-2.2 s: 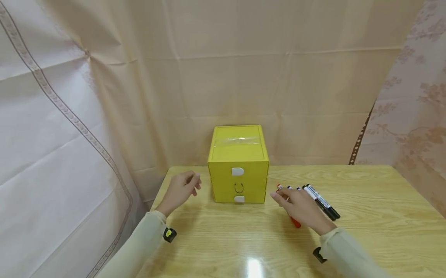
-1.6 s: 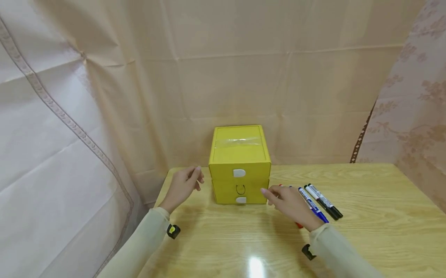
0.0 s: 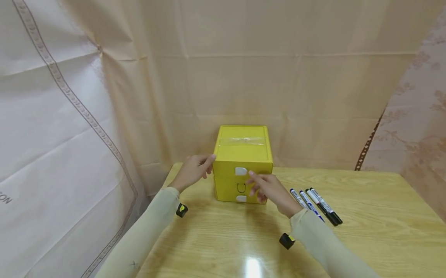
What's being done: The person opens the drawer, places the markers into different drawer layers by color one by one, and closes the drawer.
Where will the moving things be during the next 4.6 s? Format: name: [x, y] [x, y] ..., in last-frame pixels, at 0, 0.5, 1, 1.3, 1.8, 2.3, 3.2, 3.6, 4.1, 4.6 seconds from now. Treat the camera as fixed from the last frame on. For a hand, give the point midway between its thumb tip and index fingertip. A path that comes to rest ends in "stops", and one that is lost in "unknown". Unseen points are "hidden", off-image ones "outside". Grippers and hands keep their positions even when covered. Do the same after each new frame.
right hand: [248, 179] [245, 174] [244, 174] [242, 174] [241, 173] [241, 175] [241, 179] [241, 180] [241, 183] [241, 186]

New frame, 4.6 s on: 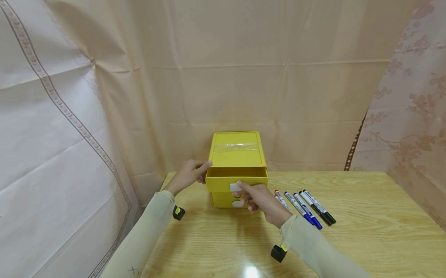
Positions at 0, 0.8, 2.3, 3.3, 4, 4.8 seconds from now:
yellow top drawer with white handle: [237, 181] [237, 184] [237, 189] stops
right hand: [236, 190] [236, 196] [237, 202] [242, 210] [278, 208] [319, 211]

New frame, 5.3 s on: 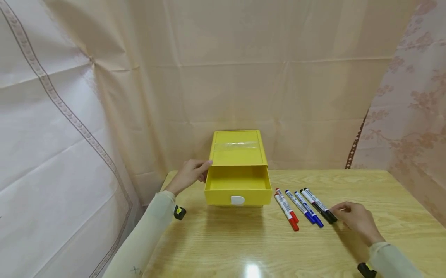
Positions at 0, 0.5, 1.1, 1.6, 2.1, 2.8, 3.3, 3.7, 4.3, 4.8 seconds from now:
black-capped white marker: [321, 204] [321, 204] [319, 204] [320, 205] [321, 204] [322, 200] [323, 198] [323, 196] [321, 194] [318, 191]

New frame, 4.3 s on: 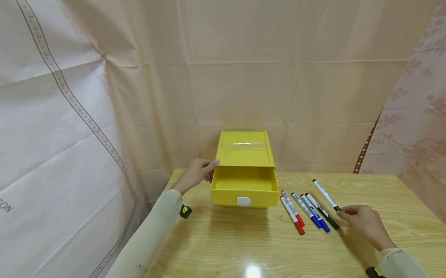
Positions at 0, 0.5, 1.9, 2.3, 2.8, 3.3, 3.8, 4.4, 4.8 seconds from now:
black-capped white marker: [329, 198] [326, 195] [316, 185] [310, 181] [305, 179] [301, 176] [296, 173] [288, 170] [279, 167]
right hand: [338, 211] [335, 207] [326, 199] [321, 196] [315, 193] [312, 190] [306, 188] [300, 186] [292, 182]

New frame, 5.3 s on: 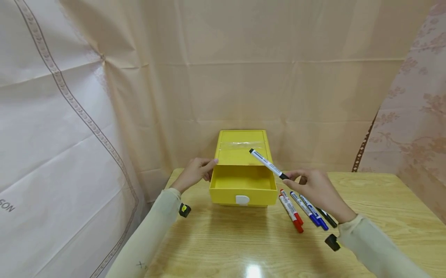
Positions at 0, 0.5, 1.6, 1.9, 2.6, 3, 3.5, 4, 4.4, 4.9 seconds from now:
black-capped white marker: [271, 166] [264, 166] [249, 177] [247, 186] hidden hidden hidden hidden hidden hidden
right hand: [285, 182] [278, 181] [266, 186] [267, 187] [271, 183] [284, 177] [295, 183] [305, 187] [309, 192] [313, 200]

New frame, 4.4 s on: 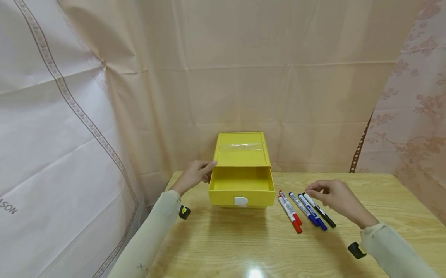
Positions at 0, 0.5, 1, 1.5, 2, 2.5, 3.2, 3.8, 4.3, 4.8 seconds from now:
right hand: [306, 191] [310, 200] [317, 206] [322, 211] [327, 215] [327, 218] [330, 224] stops

